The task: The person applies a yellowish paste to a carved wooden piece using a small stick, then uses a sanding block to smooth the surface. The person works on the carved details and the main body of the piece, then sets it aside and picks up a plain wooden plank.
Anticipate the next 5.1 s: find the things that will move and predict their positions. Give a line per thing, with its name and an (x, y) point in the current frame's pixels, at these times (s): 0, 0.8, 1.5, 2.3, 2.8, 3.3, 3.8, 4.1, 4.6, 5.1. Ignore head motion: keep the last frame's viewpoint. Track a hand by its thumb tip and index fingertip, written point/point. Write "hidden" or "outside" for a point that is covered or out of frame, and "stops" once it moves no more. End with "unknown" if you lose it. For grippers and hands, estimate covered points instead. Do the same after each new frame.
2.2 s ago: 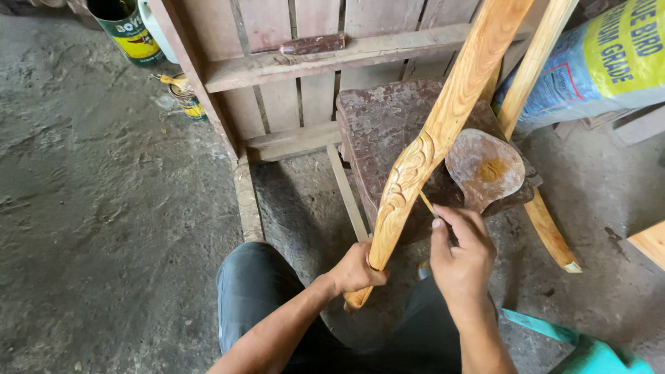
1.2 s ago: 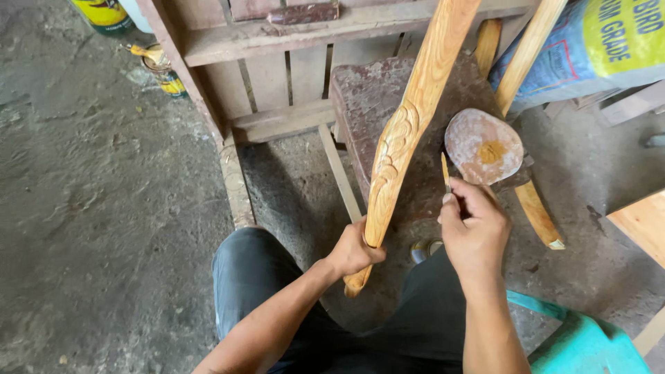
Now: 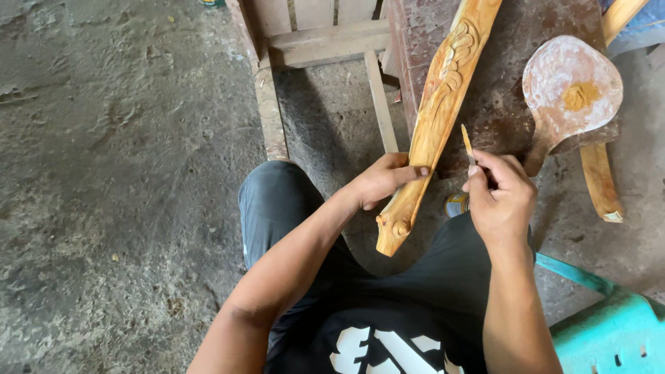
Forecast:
carved wooden furniture leg: (455, 62) outside outside outside outside outside outside stops
small paste applicator stick: (469, 149) (480, 92) (482, 79) (589, 140) (655, 109) outside outside hidden hidden hidden
short curved wooden piece: (597, 175) (597, 175) (597, 175) (597, 175) (597, 175) (597, 175) (597, 175) (562, 153) (576, 119) outside
left hand: (425, 170)/(423, 171) (388, 132)/(370, 121) (334, 90)/(324, 78) (420, 105)/(397, 84) (380, 115)/(356, 99) (360, 77)/(329, 73) outside outside outside outside
right hand: (476, 169)/(474, 153) (484, 107)/(487, 94) (489, 103)/(492, 86) (606, 158)/(601, 143) outside outside outside (637, 103)/(652, 102) (647, 120)/(653, 118) outside

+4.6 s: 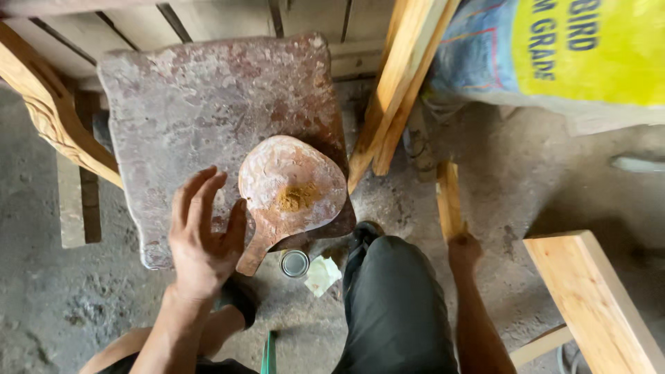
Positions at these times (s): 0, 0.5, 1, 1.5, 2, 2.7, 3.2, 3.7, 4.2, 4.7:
small paste applicator stick: hidden hidden outside (306, 115) (317, 354) (334, 278) (368, 241) (474, 162) (487, 152) (463, 153)
short curved wooden piece: (450, 206) (349, 36) outside outside stops
long curved wooden plank with mortise: (403, 57) (403, 57) (403, 57) (403, 57) (403, 57) (403, 57) (403, 57) (403, 57) (416, 4) (258, 365)
left hand: (243, 204)/(225, 178) (222, 212)/(191, 183) (211, 220)/(178, 193) (239, 254)/(207, 229) outside outside outside (395, 111)/(352, 90) (397, 81)/(369, 62) (296, 244)/(299, 179)
right hand: (462, 238)/(471, 235) (391, 107)/(398, 76) outside (313, 141)/(318, 131) outside/(324, 356) (344, 288)/(341, 278) (399, 254)/(393, 243) (481, 181)/(477, 171) (490, 172)/(490, 160) (467, 171)/(467, 157)

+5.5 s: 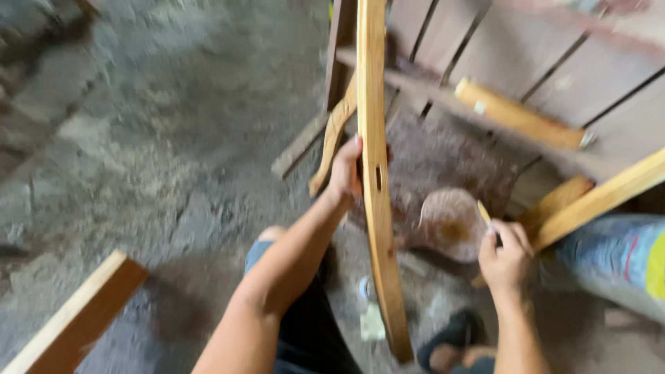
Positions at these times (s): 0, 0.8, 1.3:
small paste applicator stick: (487, 219) (458, 250) (437, 269)
long curved wooden plank with mortise: (375, 166) (358, 173) (368, 176)
left hand: (357, 138)/(380, 143) (326, 131)/(349, 125) (319, 129)/(346, 126)
right hand: (492, 234)/(493, 224) (458, 261)/(452, 256) (435, 287)/(430, 282)

